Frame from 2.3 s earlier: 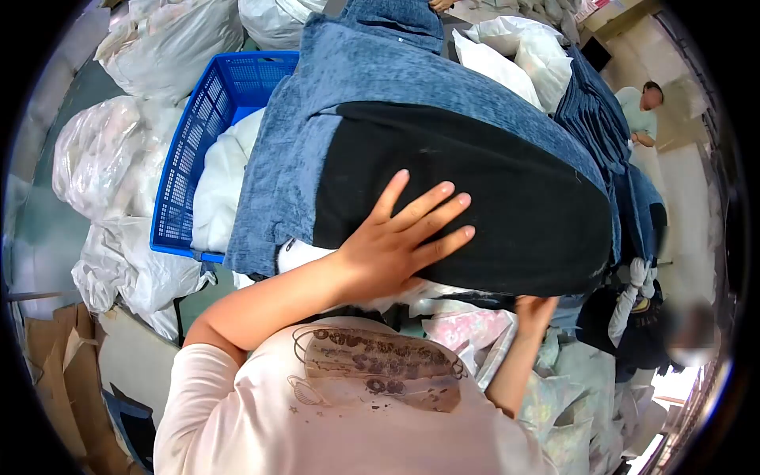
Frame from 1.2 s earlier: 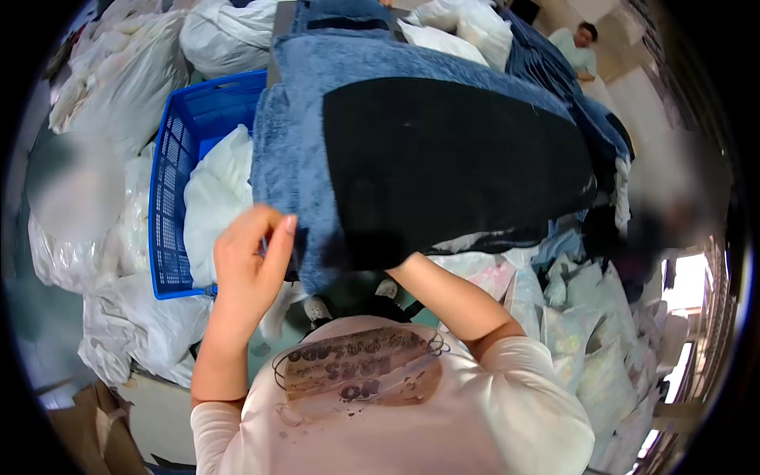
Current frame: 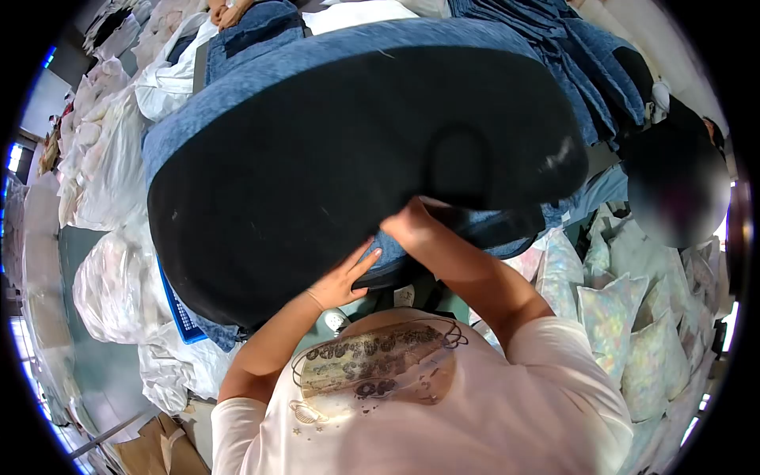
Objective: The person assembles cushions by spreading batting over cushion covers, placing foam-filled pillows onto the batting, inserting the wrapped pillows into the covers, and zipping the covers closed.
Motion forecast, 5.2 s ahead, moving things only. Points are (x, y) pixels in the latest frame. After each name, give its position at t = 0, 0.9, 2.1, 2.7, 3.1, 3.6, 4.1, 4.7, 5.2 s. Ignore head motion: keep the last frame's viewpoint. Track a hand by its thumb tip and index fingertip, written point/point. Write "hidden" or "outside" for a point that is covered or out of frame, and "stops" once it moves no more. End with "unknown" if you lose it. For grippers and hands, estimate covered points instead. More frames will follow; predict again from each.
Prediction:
stuffed blue and black cushion: (356, 154) (379, 131) (204, 264) (183, 299) (311, 227) (449, 168) (526, 166) (518, 161) (518, 162)
left hand: (371, 296)/(379, 254) (192, 285)/(178, 280) (163, 327)/(174, 340) (128, 339)/(135, 347) (131, 329)/(136, 324) (479, 239)/(470, 233) (586, 215)/(588, 205) (587, 215)/(581, 202) (587, 217)/(582, 207)
right hand: (390, 171)/(368, 163) (551, 151)/(557, 150) (200, 346)/(201, 330) (267, 345)/(272, 349) (566, 237)/(571, 239) (572, 231)/(571, 229) (555, 228)/(551, 225) (564, 218)/(561, 220) (563, 218)/(574, 225)

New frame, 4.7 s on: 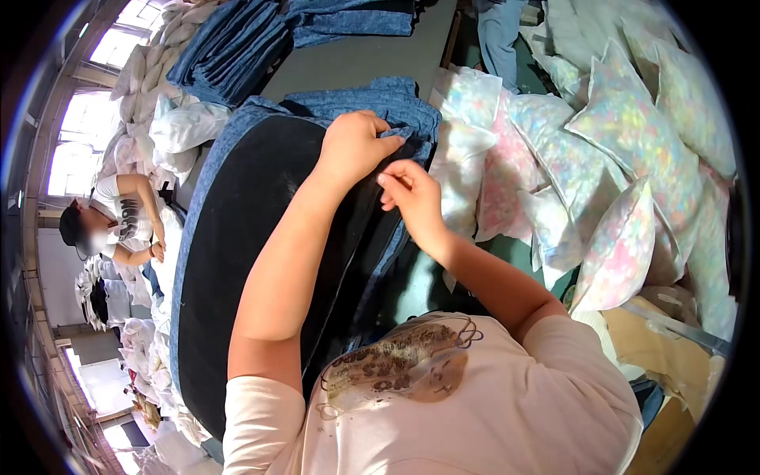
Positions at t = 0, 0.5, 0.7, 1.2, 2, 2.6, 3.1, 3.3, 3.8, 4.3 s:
stuffed blue and black cushion: (261, 237) (262, 238) (252, 245) (261, 348) outside hidden hidden hidden hidden hidden
empty blue and black cushion cover: (371, 265) (371, 265) (371, 265) (371, 265) (371, 265) (371, 265) (292, 336) (289, 325) (276, 377) (290, 386)
white batting sheet: (364, 400) (364, 400) (364, 400) (364, 400) (364, 400) (364, 400) (332, 384) (337, 381) (331, 403) (322, 433)
left hand: (397, 142)/(384, 135) (403, 139)/(392, 137) (385, 116)/(379, 101) (241, 435)/(237, 428) unknown
right hand: (380, 178)/(382, 181) (388, 173)/(402, 165) (385, 179)/(396, 173) (264, 121)/(269, 121) outside (361, 443)/(359, 435) (286, 378)/(284, 377) (286, 379)/(285, 373) (303, 438)/(305, 439) (338, 446)/(342, 440)

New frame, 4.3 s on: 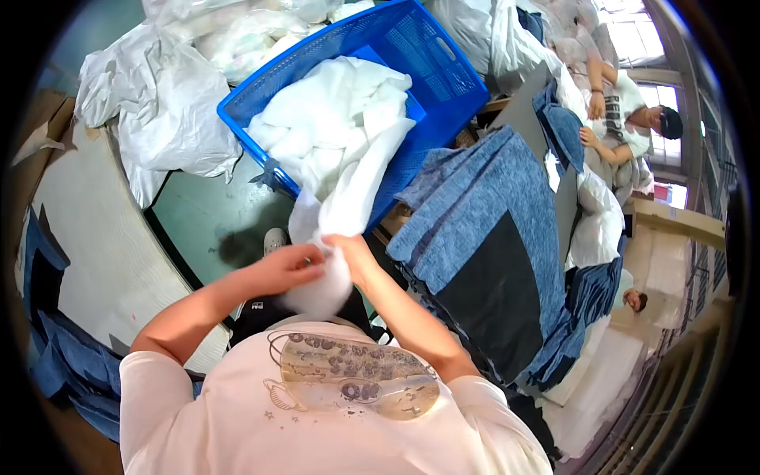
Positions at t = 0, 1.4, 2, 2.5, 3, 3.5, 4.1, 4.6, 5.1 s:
white batting sheet: (338, 196) (430, 391) (493, 210) (507, 275) (519, 276) (534, 299) (538, 300) (527, 303) (531, 347)
bundle of white batting: (327, 113) (327, 113) (311, 112) (399, 137) (377, 183) (429, 162) (409, 169) (391, 169) (375, 167)
left hand: (318, 277)/(314, 261) (383, 316)/(361, 308) (454, 63)/(449, 49) (514, 254)/(509, 243) (543, 265)/(540, 249) (532, 262)/(527, 248) (495, 262)/(504, 254) (396, 205)/(409, 195) (368, 203)/(379, 198)
right hand: (324, 238)/(320, 232) (510, 471)/(515, 460) (557, 366)/(562, 352) (565, 337)/(571, 323) (560, 262)/(562, 254) (562, 287)/(565, 279) (528, 258)/(536, 254) (523, 254)/(533, 252) (539, 338)/(547, 332)

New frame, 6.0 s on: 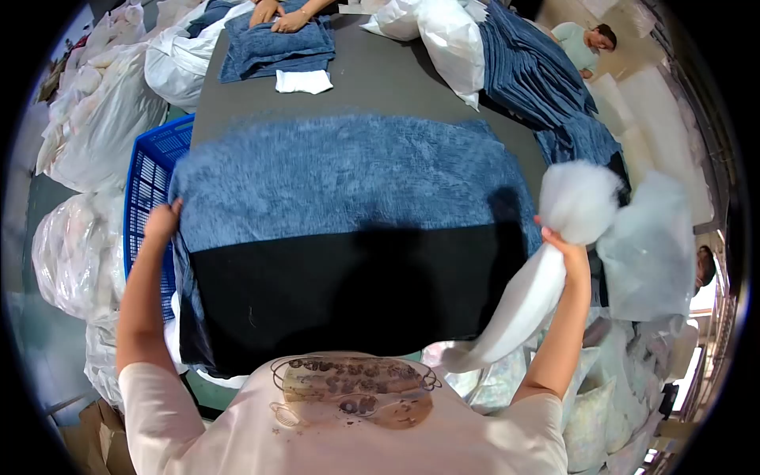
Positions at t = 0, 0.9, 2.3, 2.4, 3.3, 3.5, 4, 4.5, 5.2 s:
empty blue and black cushion cover: (356, 237) (342, 238) (322, 237) stops
white batting sheet: (540, 273) (404, 187) (435, 215) (432, 206) (300, 230) (280, 197) (207, 267) (205, 275) (190, 257)
left hand: (181, 197)/(168, 213) (210, 214)/(202, 195) (414, 262)/(422, 244) (420, 277)/(424, 265) (214, 226)/(220, 223) (198, 198)/(203, 189) (141, 320)/(148, 312) (176, 317)/(178, 310) (165, 293)/(154, 284)
right hand: (543, 230)/(542, 220) (362, 107)/(388, 79) (417, 94)/(413, 104) (415, 70)/(405, 74) (334, 88)/(341, 85) (294, 68)/(296, 71) (169, 132)/(174, 137) (176, 191)/(167, 203) (174, 142)/(170, 151)

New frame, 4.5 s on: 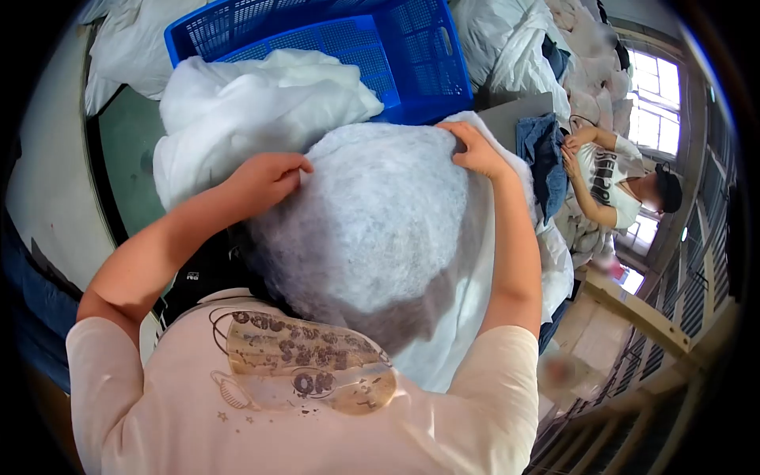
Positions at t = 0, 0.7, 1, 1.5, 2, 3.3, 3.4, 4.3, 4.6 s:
white batting sheet: (386, 237) (422, 244) (431, 257) (361, 261) (402, 323) (413, 345) (414, 346) (430, 293) (414, 282)
left hand: (300, 186)/(305, 177) (375, 216)/(367, 169) (370, 275)/(369, 250) (293, 194)/(293, 172) (412, 347)/(437, 338) (476, 284)/(489, 262) (479, 281)/(490, 256) (488, 219)/(492, 212) (485, 212)/(480, 193)
right hand: (459, 155)/(440, 129) (529, 202)/(519, 187) (531, 186)/(518, 170) (444, 279)/(452, 258) (417, 399)/(423, 403) (458, 422)/(459, 417) (460, 426)/(459, 421) (507, 343)/(504, 341) (487, 321)/(491, 318)

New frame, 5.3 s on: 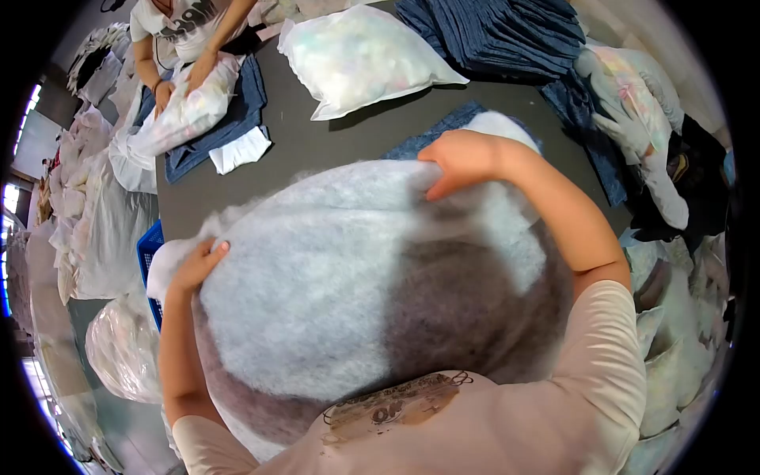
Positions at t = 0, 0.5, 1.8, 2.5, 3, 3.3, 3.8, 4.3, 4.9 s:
white batting sheet: (362, 279) (366, 270) (390, 274) (435, 303) (422, 312) (422, 312) (422, 312) (432, 283) outside
multicolored foam-filled pillow: hidden hidden hidden hidden (549, 445) (549, 445) (537, 432) (549, 423) outside
left hand: (226, 247)/(220, 245) (220, 225)/(221, 228) (245, 342)/(225, 321) (242, 340)/(225, 320) (236, 319)/(221, 300) (234, 322)/(218, 300) (415, 348)/(406, 330) (410, 361)/(404, 344) outside
right hand: (432, 196)/(437, 171) (422, 156)/(417, 132) (546, 154)/(541, 152) (615, 299)/(618, 287) (515, 340)/(546, 323) (471, 436)/(474, 428) (548, 449)/(535, 448) (551, 449)/(551, 448) unknown

